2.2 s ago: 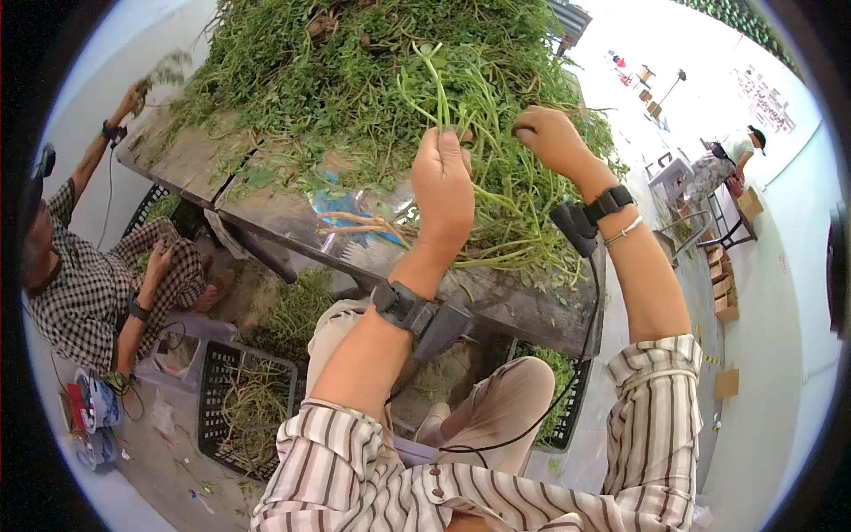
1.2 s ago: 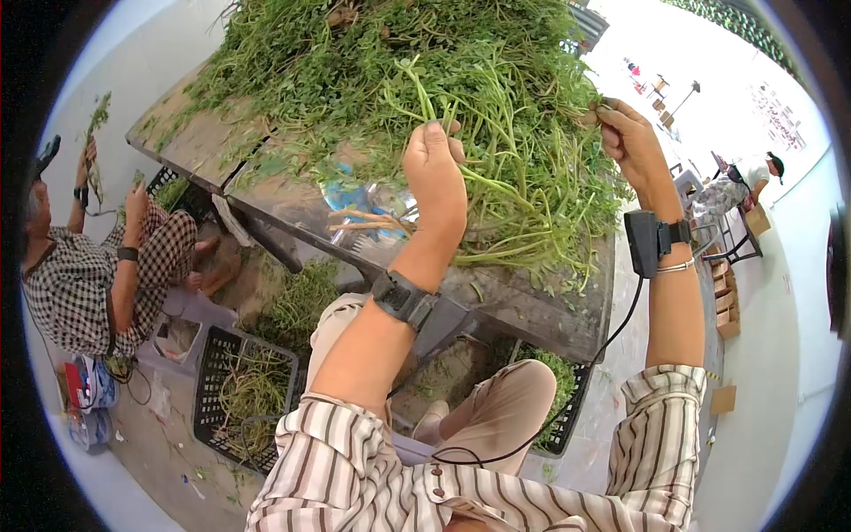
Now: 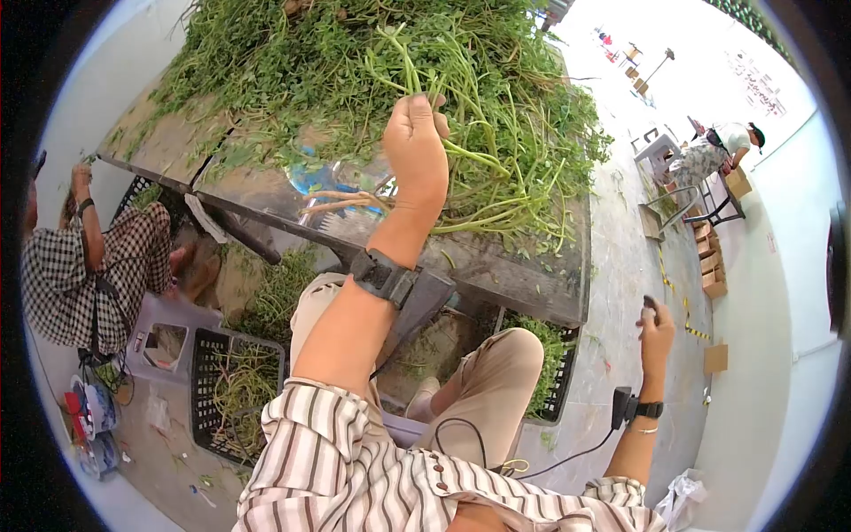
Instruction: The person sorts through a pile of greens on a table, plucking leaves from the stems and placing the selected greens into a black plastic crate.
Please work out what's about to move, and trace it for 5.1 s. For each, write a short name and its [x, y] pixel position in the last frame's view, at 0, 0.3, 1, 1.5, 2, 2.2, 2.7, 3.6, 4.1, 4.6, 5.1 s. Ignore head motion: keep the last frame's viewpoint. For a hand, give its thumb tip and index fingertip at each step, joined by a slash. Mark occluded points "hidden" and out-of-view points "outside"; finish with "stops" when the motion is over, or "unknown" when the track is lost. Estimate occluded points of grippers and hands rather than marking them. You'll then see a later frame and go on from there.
bunch of long green stems with roots: [463, 157] [467, 156] [472, 158] [475, 157] [474, 156] [474, 156] [472, 157] [478, 161] [458, 122] [470, 170] [461, 151]
small leafy sprig: hidden hidden hidden hidden [503, 117] [509, 119] [515, 116] [642, 296] hidden hidden hidden
left hand: [416, 96]/[440, 99] [424, 96]/[449, 102] [428, 95]/[452, 101] [430, 97]/[455, 102] [425, 95]/[451, 105] [426, 97]/[453, 107] [426, 95]/[450, 104] [433, 96]/[456, 100] [409, 48]/[430, 51] [446, 103]/[453, 108] [501, 176]/[495, 178]
right hand: [645, 309]/[645, 300] [572, 158]/[561, 154] [489, 121]/[525, 128] [497, 122]/[510, 130] [516, 115]/[510, 111] [516, 119]/[508, 120] [513, 116]/[516, 123] [638, 304]/[629, 300] [586, 318]/[578, 303] [524, 259]/[514, 245] [522, 181]/[504, 150]

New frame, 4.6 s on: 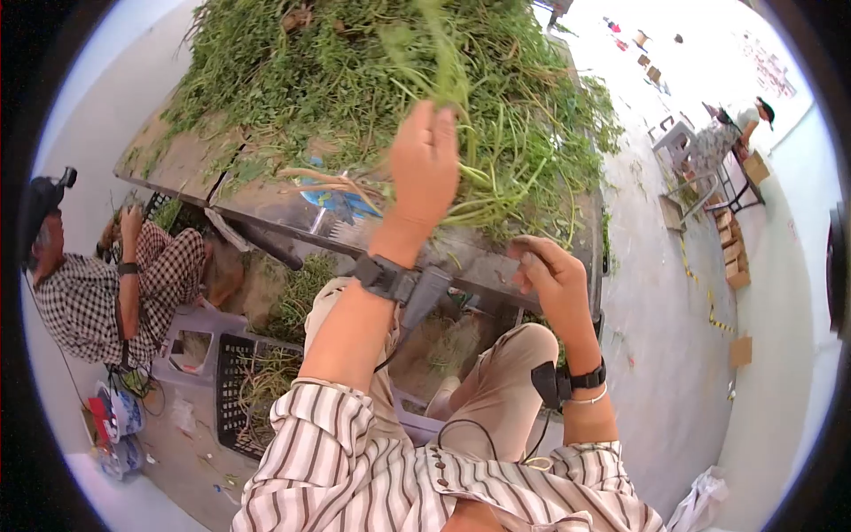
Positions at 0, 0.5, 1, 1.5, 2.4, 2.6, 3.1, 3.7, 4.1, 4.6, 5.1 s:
bunch of long green stems with roots: [465, 173] [456, 154] [450, 169] [435, 159] [450, 152] [456, 153] [471, 156] [478, 156] [474, 156] [467, 149] [470, 159]
left hand: [436, 109]/[445, 113] [499, 176]/[494, 179] [484, 201]/[482, 203] [493, 200]/[484, 200] [495, 194]/[487, 188] [497, 194]/[494, 185] [470, 175]/[467, 161] [469, 177]/[472, 162] [471, 176]/[472, 167] [454, 149]/[449, 139] [443, 143]/[430, 130]
right hand: [526, 258]/[517, 244] [516, 181]/[496, 150] [496, 204]/[482, 178] [441, 139]/[424, 138] [478, 165]/[476, 158] [481, 160]/[481, 154] [493, 169]/[488, 161] [502, 137]/[507, 139] [468, 113]/[460, 112] [486, 139]/[494, 137] [490, 148]/[493, 145]

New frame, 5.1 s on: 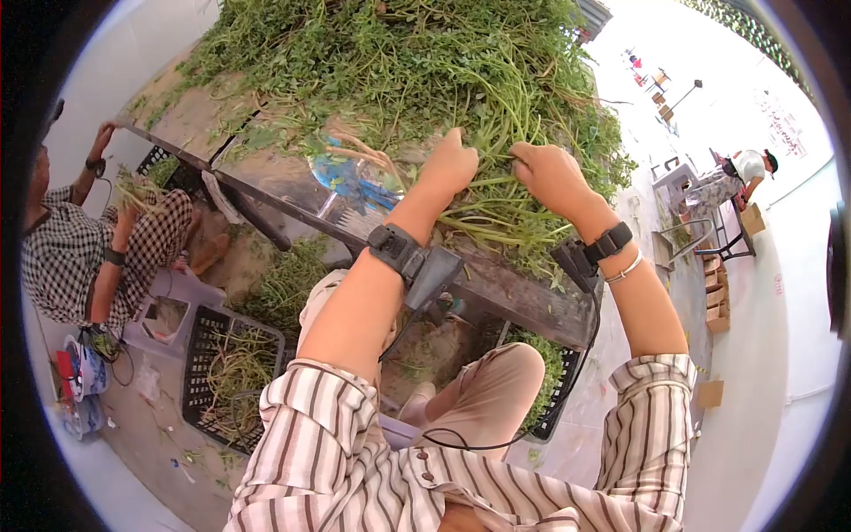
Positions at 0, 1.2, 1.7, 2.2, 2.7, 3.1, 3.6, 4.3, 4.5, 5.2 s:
bunch of long green stems with roots: [495, 169] [502, 153] [509, 152] [509, 146] [498, 142] [496, 139] [511, 149] [516, 153] [517, 153] [526, 158]
left hand: [471, 148]/[457, 132] [489, 152]/[485, 145] [492, 157]/[491, 152] [490, 155]/[492, 145] [492, 125]/[498, 127] [490, 119]/[504, 117] [509, 129]/[517, 133] [517, 138]/[519, 154] [521, 143]/[526, 152] [520, 144]/[530, 152]
right hand: [519, 162]/[521, 160] [515, 127]/[516, 124] [521, 95]/[530, 105] [508, 106]/[524, 116] [503, 129]/[514, 140] [508, 147]/[513, 149] [533, 150]/[521, 128] [539, 148]/[539, 141] [531, 145]/[539, 141] [617, 116]/[611, 105]

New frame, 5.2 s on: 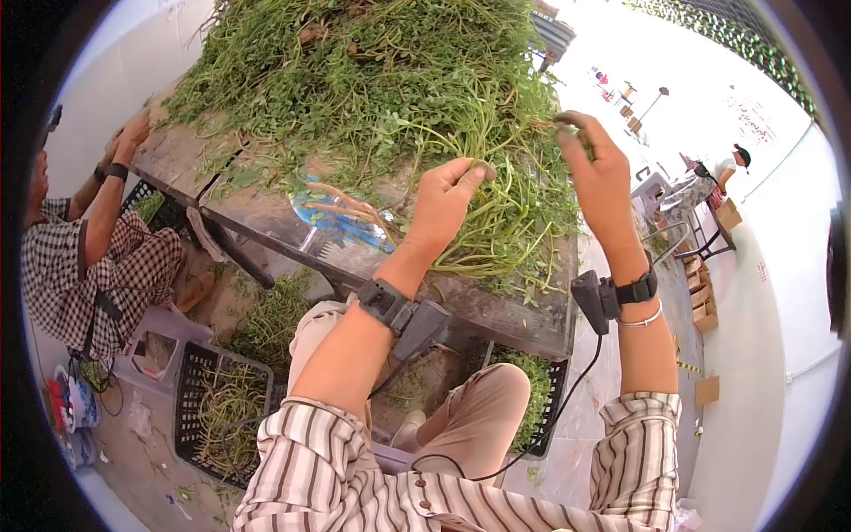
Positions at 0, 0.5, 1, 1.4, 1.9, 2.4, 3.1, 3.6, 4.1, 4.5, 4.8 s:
bunch of long green stems with roots: [488, 184] [489, 184] [488, 186] [490, 188] [490, 190] [492, 193] [489, 197] [488, 199] [457, 216] [459, 219] [457, 211]
small leafy sprig: hidden hidden hidden hidden hidden [528, 172] [541, 152] [544, 164] [581, 318] [588, 380] hidden
right hand: [567, 134]/[562, 124] [537, 163]/[528, 129] [531, 173]/[529, 152] [532, 179]/[528, 168] [528, 190]/[524, 188] [532, 183]/[536, 185] [553, 159]/[543, 155] [550, 173]/[544, 162] [650, 250]/[658, 234] [598, 371]/[594, 370] [598, 356]/[598, 349]

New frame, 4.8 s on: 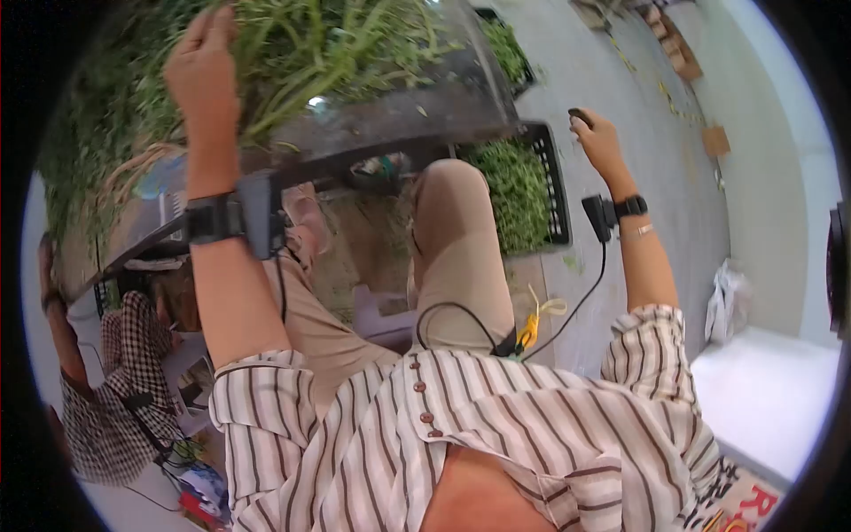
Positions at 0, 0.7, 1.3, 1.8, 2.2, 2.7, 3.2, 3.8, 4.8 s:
bunch of long green stems with roots: [266, 56] [258, 17] [261, 31] [280, 35] [292, 39] [287, 67] [272, 60] stops
left hand: [214, 19]/[213, 13] [231, 6]/outside [237, 4]/outside unknown
right hand: [574, 119]/[571, 111] outside outside unknown

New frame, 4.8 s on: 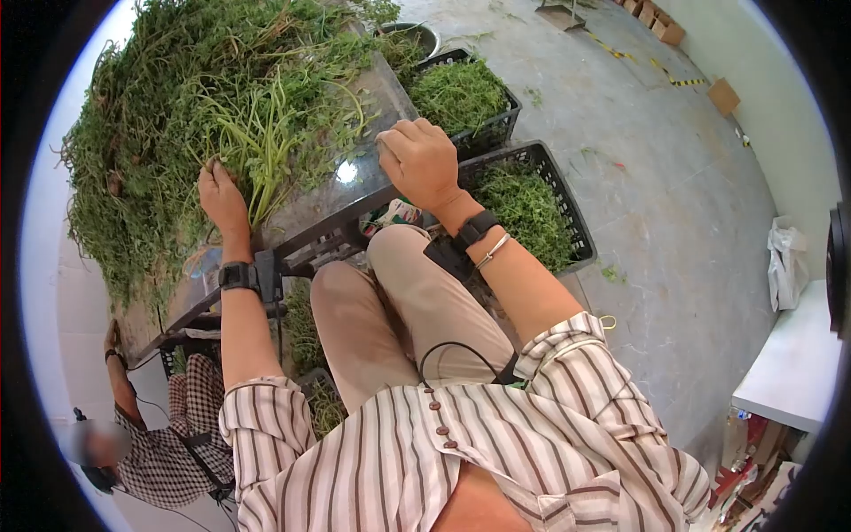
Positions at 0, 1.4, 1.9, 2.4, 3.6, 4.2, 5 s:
bunch of long green stems with roots: [257, 168] [257, 166] [257, 168] [273, 163] [221, 174] [227, 154] [249, 140]
small leafy sprig: hidden hidden hidden hidden hidden [214, 106] [285, 111]
left hand: [217, 163]/[218, 158] [216, 163]/[217, 155] [217, 161]/[217, 153] [228, 146]/[228, 138] [252, 138]/[243, 126] [245, 136]/[232, 129] [243, 134]/[234, 129]
right hand: [384, 147]/[387, 143] [387, 147]/[389, 144] [388, 146]/[390, 141] [396, 148]/[394, 142] [182, 149]/[186, 145] [206, 99]/[217, 113] [283, 110]/[293, 112]

